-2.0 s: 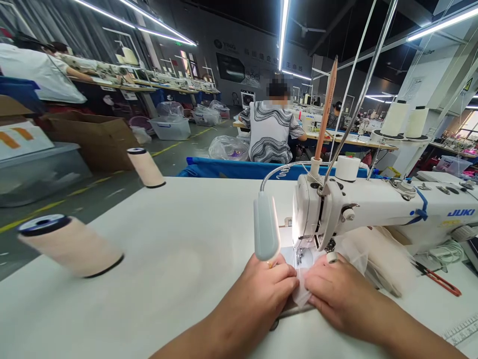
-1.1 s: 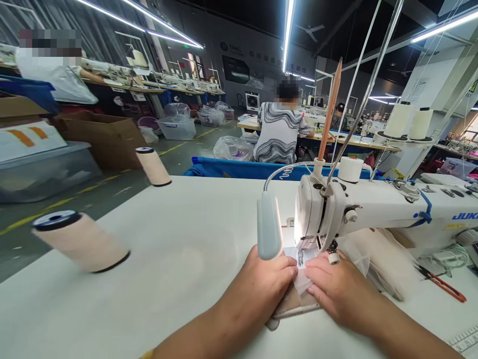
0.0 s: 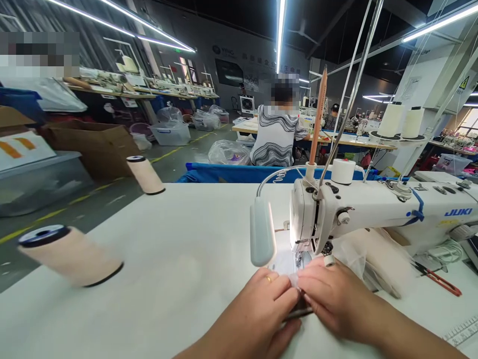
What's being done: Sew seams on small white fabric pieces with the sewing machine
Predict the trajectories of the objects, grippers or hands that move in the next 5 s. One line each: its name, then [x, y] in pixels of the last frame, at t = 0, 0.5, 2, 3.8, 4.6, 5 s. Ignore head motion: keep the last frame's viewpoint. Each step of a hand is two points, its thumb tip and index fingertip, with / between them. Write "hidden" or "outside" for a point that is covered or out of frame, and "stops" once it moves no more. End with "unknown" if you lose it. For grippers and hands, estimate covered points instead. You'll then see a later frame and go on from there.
sheer white fabric piece: [294, 277] [298, 280] [291, 266] [108, 313] [163, 312] [175, 284]
left hand: [287, 314]/[293, 319] [288, 297]/[296, 306] [282, 286]/[297, 286] [107, 264]/[110, 284] unknown
right hand: [308, 295]/[300, 301] [313, 297]/[309, 303] [312, 279]/[302, 278] [203, 249]/[224, 253] [226, 314]/[229, 305] [316, 342]/[311, 319]

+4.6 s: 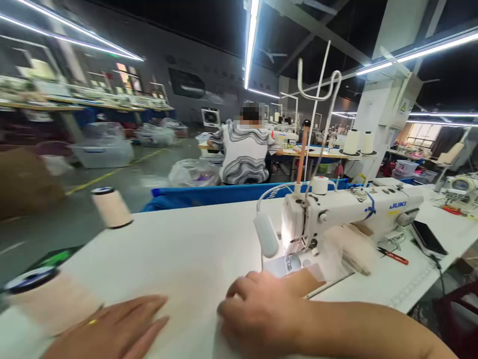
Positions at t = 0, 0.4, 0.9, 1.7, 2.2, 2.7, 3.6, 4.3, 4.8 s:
sheer white fabric piece: [190, 314] [193, 292] stops
sheer white fabric piece: hidden hidden [297, 333] [319, 323] [300, 299] [295, 289] [294, 298] stops
right hand: [231, 323]/[233, 315] [313, 330]/[307, 312] outside/[304, 345] [317, 353]/[307, 282] [299, 318]/[308, 303] [293, 291]/[295, 284] [295, 289]/[300, 294] [298, 290]/[301, 298] [296, 293]/[297, 290]

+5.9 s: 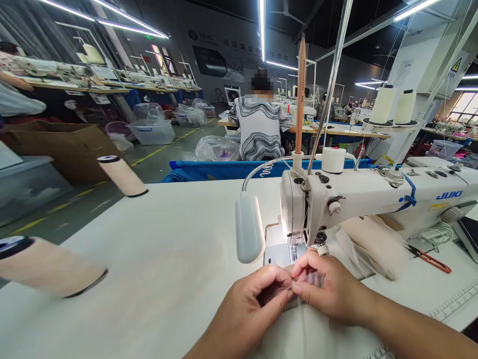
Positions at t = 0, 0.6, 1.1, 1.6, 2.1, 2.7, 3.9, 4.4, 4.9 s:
sheer white fabric piece: [294, 294] [294, 295] [294, 295] [294, 293] [294, 292] [293, 292] [294, 292] [292, 296] [298, 319]
left hand: [290, 287]/[286, 301] [292, 288]/[288, 300] [292, 285]/[287, 299] [294, 284]/[288, 293] [299, 283]/[289, 301] [295, 283]/[290, 301] [294, 283]/[291, 291] [295, 289]/[294, 301] [309, 318]/[288, 338]
right hand: [293, 290]/[292, 285] [293, 293]/[297, 287] [292, 291]/[298, 289] [291, 290]/[297, 290] [290, 297]/[292, 281] [291, 291]/[298, 288] [293, 290]/[298, 290] [293, 293]/[300, 294] [304, 312]/[314, 313]

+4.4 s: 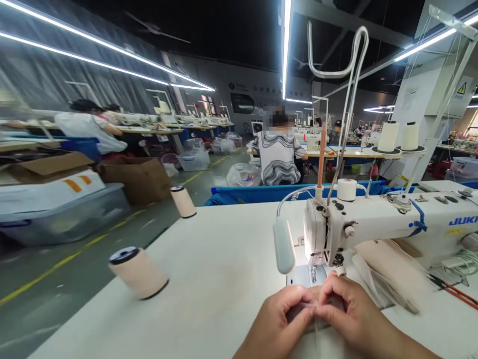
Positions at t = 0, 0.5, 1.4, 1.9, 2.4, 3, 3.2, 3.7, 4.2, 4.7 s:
sheer white fabric piece: [314, 314] [320, 338] [322, 307] [320, 306] [322, 300] [317, 303] [318, 297] [318, 277] stops
left hand: [316, 307]/[316, 320] [331, 338]/[312, 356] [308, 310]/[318, 316] [306, 312]/[320, 308] [307, 307]/[320, 298] [294, 342]/[310, 324] [297, 297]/[302, 307] [306, 283]/[309, 294] [313, 280]/[306, 298] [309, 278]/[306, 298]
right hand: [315, 311]/[321, 313] [325, 332]/[335, 334] [323, 292]/[319, 290] [330, 296]/[315, 298] [330, 287]/[317, 285] [330, 347]/[324, 318] [331, 294]/[329, 300] [331, 267]/[329, 277] [327, 274]/[322, 288] [329, 271]/[323, 283]

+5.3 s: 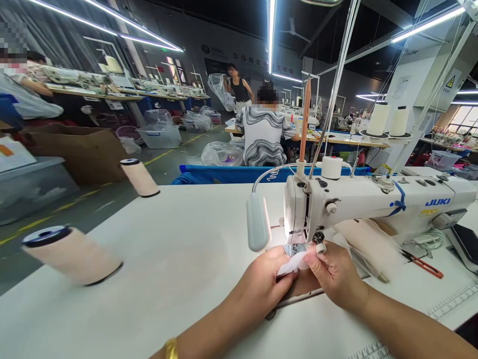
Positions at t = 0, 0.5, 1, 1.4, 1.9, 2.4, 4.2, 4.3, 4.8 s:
sheer white fabric piece: [294, 263] [298, 286] [298, 282] [296, 278] [295, 263] [296, 275] [296, 264] [292, 258] [294, 279]
left hand: [288, 268]/[290, 281] [288, 295]/[292, 312] [284, 285]/[284, 302] [278, 275]/[284, 290] [284, 262]/[285, 281] [284, 287]/[292, 304] [281, 265]/[288, 274] [281, 266]/[288, 265] [286, 298]/[289, 302]
right hand: [309, 253]/[305, 268] [292, 320]/[308, 312] [296, 302]/[315, 299] [294, 311]/[302, 286] [306, 260]/[304, 272] [293, 306]/[312, 303] [303, 277]/[297, 270] [304, 275]/[298, 268] [303, 289]/[302, 293]

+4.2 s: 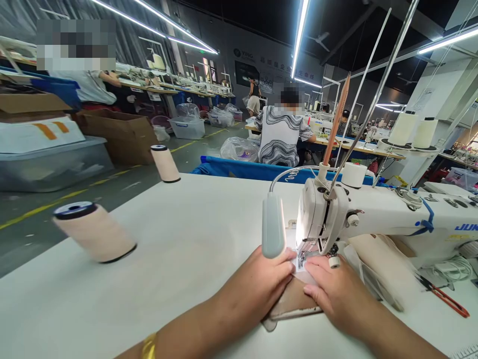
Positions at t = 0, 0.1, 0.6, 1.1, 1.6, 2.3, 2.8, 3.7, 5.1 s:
sheer white fabric piece: [302, 272] [298, 264] [299, 289] [304, 291] [304, 286] [300, 282] [300, 270] [296, 262] [299, 288]
left hand: [287, 271]/[294, 283] [287, 273]/[294, 272] [290, 310]/[292, 315] [295, 301]/[297, 313] [286, 281]/[300, 288] [284, 293]/[295, 312] [282, 283]/[297, 292] [281, 278]/[291, 260] [281, 284]/[290, 291]
right hand: [308, 288]/[303, 278] [309, 285]/[304, 277] [308, 302]/[306, 306] [317, 301]/[309, 308] [321, 288]/[314, 292] [317, 301]/[307, 301] [321, 288]/[314, 294] [321, 276]/[306, 269] [304, 293]/[304, 299]

